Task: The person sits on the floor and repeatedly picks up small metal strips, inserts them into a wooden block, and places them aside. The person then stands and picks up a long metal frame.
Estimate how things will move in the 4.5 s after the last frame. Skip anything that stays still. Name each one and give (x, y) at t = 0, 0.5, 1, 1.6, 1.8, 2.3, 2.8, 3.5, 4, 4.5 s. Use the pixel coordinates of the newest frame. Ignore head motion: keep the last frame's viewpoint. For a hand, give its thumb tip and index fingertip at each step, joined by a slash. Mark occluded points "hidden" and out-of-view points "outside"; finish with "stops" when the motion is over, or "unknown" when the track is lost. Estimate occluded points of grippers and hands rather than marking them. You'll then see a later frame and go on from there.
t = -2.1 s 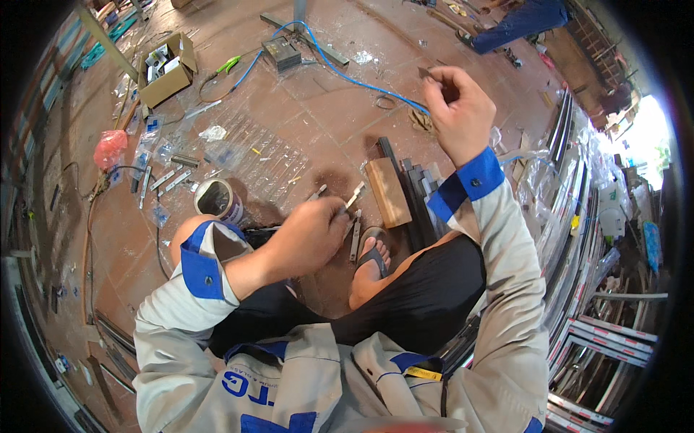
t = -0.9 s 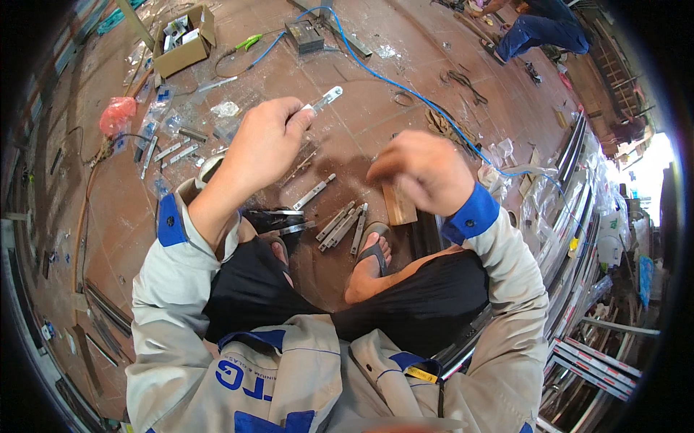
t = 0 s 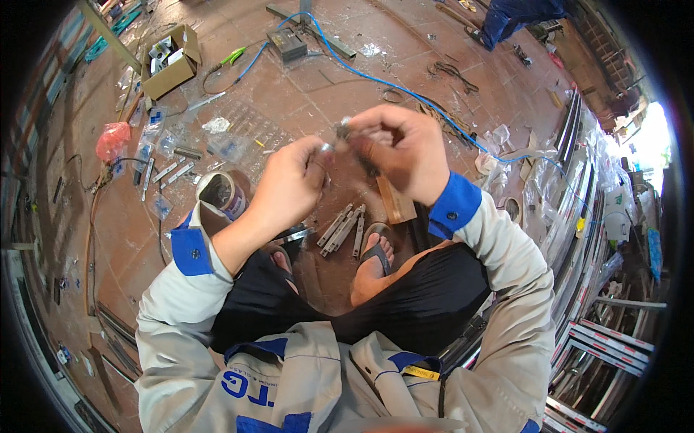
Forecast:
dark flat blade: (345, 132) (381, 98) (419, 102) (387, 87) (376, 101) (362, 121) (351, 115) (357, 125) (360, 130) (353, 141)
silver metal latch strip: (329, 145) (312, 235) (300, 236) (284, 238) stops
silver metal latch strip: (315, 195) (315, 195) (316, 189) (328, 171) (337, 151) (331, 154) (321, 149) (332, 160) (336, 169) (333, 171)
left hand: (327, 154)/(326, 169) (328, 212)/(320, 212) (315, 200)/(305, 188) (329, 165)/(333, 175) (328, 163)/(327, 179) (329, 163)/(324, 169) (322, 160)/(327, 172) (337, 180)/(351, 185) (337, 188)/(350, 182) (336, 187)/(348, 181)
right hand: (349, 144)/(348, 130) (389, 103)/(388, 85) (440, 112)/(436, 98) (399, 100)/(395, 88) (385, 108)/(380, 92) (374, 129)/(371, 116) (370, 133)/(359, 117) (369, 139)/(362, 127) (373, 136)/(372, 126) (368, 147)/(363, 136)

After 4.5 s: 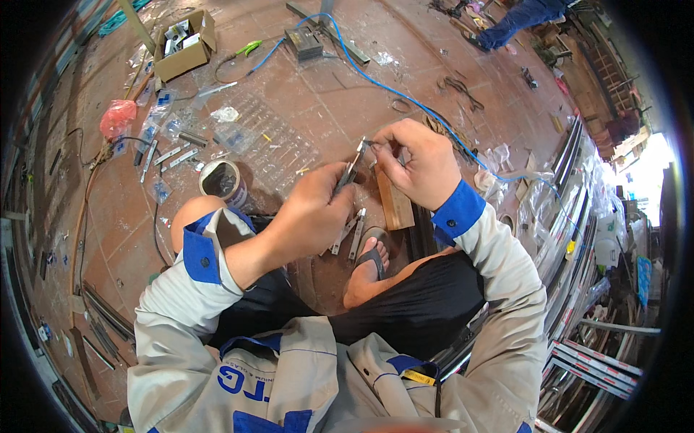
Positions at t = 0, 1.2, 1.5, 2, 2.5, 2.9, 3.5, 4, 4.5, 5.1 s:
dark flat blade: (371, 143) (392, 136) (380, 160) (408, 156) (434, 167) (417, 155) (376, 107) (389, 109) (387, 134) hidden
silver metal latch strip: (350, 170) (370, 205) (344, 216) (326, 231) stops
silver metal latch strip: (168, 155) (168, 155) (168, 155) (168, 155) (180, 154) (196, 139) (271, 80) (350, 170) (344, 176) (340, 173)
left hand: (350, 186)/(361, 181) (367, 213)/(361, 220) (343, 232)/(340, 229) (332, 166)/(329, 161) (169, 154)/(168, 153) (166, 159)/(162, 160) (274, 97)/(275, 107) (362, 147)/(362, 152) (359, 140)/(360, 148) (359, 145)/(361, 154)
right hand: (384, 150)/(382, 139) (399, 145)/(396, 130) (393, 158)/(394, 147) (413, 156)/(414, 150) (435, 157)/(438, 151) (418, 145)/(422, 142) (374, 94)/(373, 87) (397, 117)/(399, 105) (388, 152)/(386, 138) (394, 142)/(387, 131)

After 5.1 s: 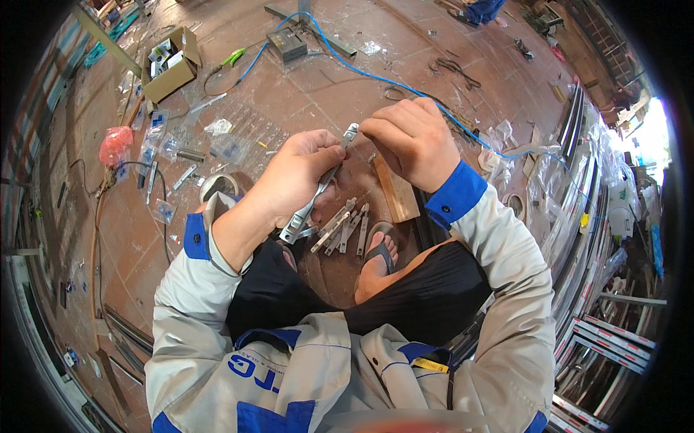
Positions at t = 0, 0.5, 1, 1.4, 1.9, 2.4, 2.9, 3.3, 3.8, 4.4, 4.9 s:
dark flat blade: hidden hidden (364, 143) (454, 71) (472, 137) (446, 139) (439, 149) (424, 138) hidden hidden (373, 124)
silver metal latch strip: (322, 182) (341, 220) (343, 161) (305, 158) (287, 147) (290, 167) stops
silver metal latch strip: (184, 176) (184, 176) (184, 176) (184, 176) (184, 176) (186, 178) (189, 180) (184, 177) (317, 155) (356, 119) (323, 97)
left hand: (341, 149)/(345, 157) (366, 195)/(365, 202) (351, 163)/(351, 170) (327, 131)/(326, 137) (291, 153)/(290, 154) (205, 171)/(202, 168) (183, 193)/(179, 185) (177, 185)/(176, 178) (288, 142)/(292, 134) (347, 109)/(344, 117) (317, 105)/(320, 119)
right hand: (377, 140)/(367, 131) (422, 90)/(420, 80) (369, 153)/(369, 140) (455, 81)/(459, 72) (477, 136)/(478, 121) (451, 130)/(450, 121) (444, 140)/(444, 133) (428, 131)/(426, 126) (351, 157)/(353, 134) (354, 168)/(364, 152) (374, 136)/(381, 114)

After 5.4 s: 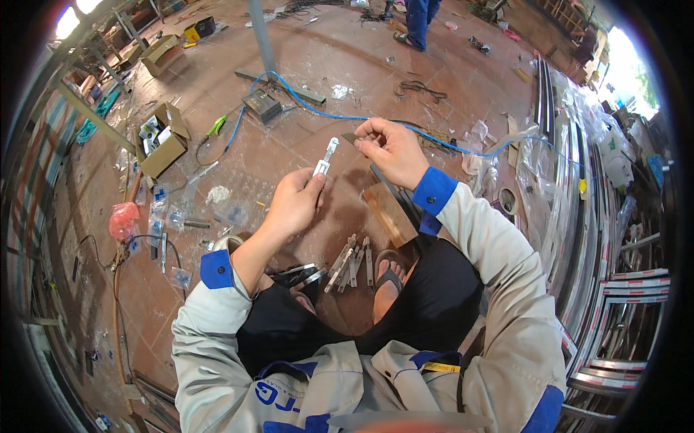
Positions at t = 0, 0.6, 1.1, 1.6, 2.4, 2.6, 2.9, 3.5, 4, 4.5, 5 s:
dark flat blade: (350, 137) (362, 156) (352, 143) (367, 136) (350, 157) (352, 154) (355, 150) (362, 143) (321, 192) (356, 166) (363, 170)
silver metal latch strip: (322, 167) (338, 165) (341, 163) (332, 170) (324, 191) (334, 191) (359, 208) (335, 182) (312, 180) (322, 177) (280, 158)
left hand: (321, 174)/(324, 191) (332, 179)/(332, 190) (335, 179)/(334, 190) (326, 179)/(328, 191) (330, 180)/(339, 191) (334, 187)/(344, 200) (356, 223)/(361, 235) (332, 180)/(342, 195) (329, 182)/(337, 198) (333, 198)/(331, 211) (288, 155)/(292, 171)
right hand: (359, 144)/(361, 138) (359, 136)/(359, 136) (351, 148)/(356, 140) (366, 141)/(372, 136) (358, 162)/(351, 153) (360, 156)/(356, 150) (406, 111)/(406, 106) (360, 149)/(362, 142) (343, 183)/(335, 174) (365, 165)/(358, 160) (365, 173)/(358, 172)

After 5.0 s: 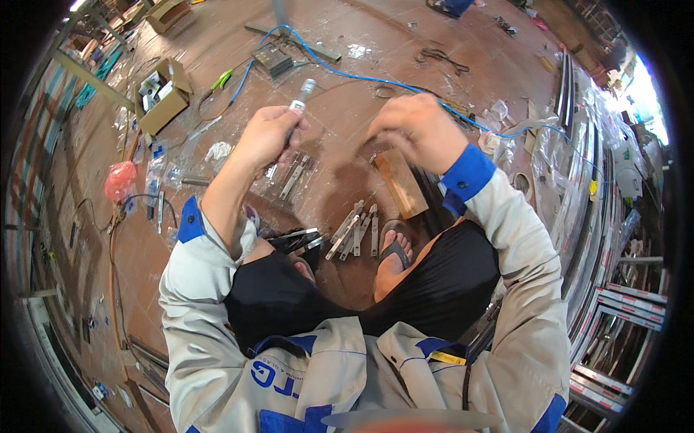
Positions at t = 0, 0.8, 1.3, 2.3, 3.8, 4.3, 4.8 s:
dark flat blade: (385, 133) (401, 143) (403, 142) (396, 141) (387, 143) (393, 144) (419, 152)
silver metal latch strip: (296, 107) (291, 156) (297, 169) (297, 169) hidden hidden hidden
bunch of metal latch strips: (357, 231) (357, 231) (360, 224) (363, 229) (265, 167) stops
silver metal latch strip: (161, 211) (161, 211) (161, 211) (161, 211) (161, 201) (194, 200) (218, 172)
left hand: (300, 110)/(303, 128) (275, 172)/(266, 163) (382, 230)/(346, 212) (367, 243)/(354, 225) (167, 211)/(165, 212) (199, 207)/(195, 198) (220, 181)/(217, 174)
right hand: (387, 137)/(379, 135) (420, 141)/(411, 132) (423, 147)/(418, 138) (409, 138)/(403, 131) (394, 141)/(389, 135) (399, 146)/(396, 141) (428, 154)/(424, 148)

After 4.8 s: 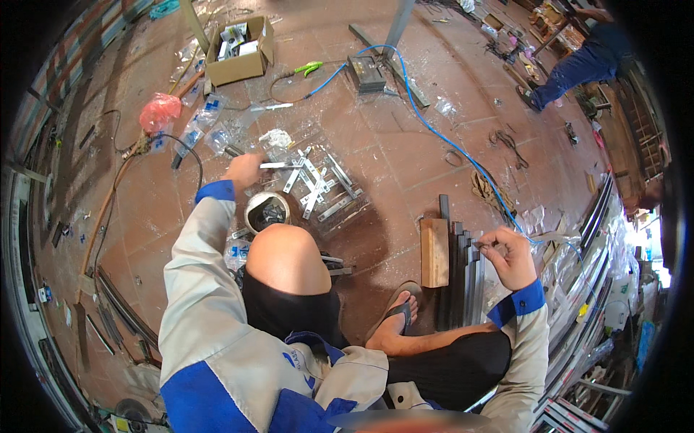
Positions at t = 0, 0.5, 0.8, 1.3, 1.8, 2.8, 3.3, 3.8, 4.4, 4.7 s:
dark flat blade: (479, 245) (464, 212) (481, 208) (488, 198) (477, 198) hidden hidden (468, 218) (466, 220) (456, 256)
silver metal latch strip: (273, 166) (468, 163) (566, 302) (577, 384) (556, 305) (493, 306) (469, 332) (501, 284) (495, 273) (458, 277)
left hand: (264, 170)/(263, 161) (407, 109)/(415, 113) (447, 181)/(447, 160) (460, 213)/(457, 226) (453, 208)/(443, 219) (456, 221)/(454, 233) (447, 271)/(441, 279) (449, 237)/(441, 248) (441, 231)/(435, 240) (436, 207)/(433, 217)
right hand: (485, 250)/(485, 243) (471, 190)/(466, 175) (495, 183)/(487, 192) (482, 204)/(476, 195) (481, 208)/(482, 200) (482, 225)/(482, 217) (526, 195)/(530, 190) (478, 224)/(476, 214) (475, 226)/(473, 218) (471, 249)/(469, 241)

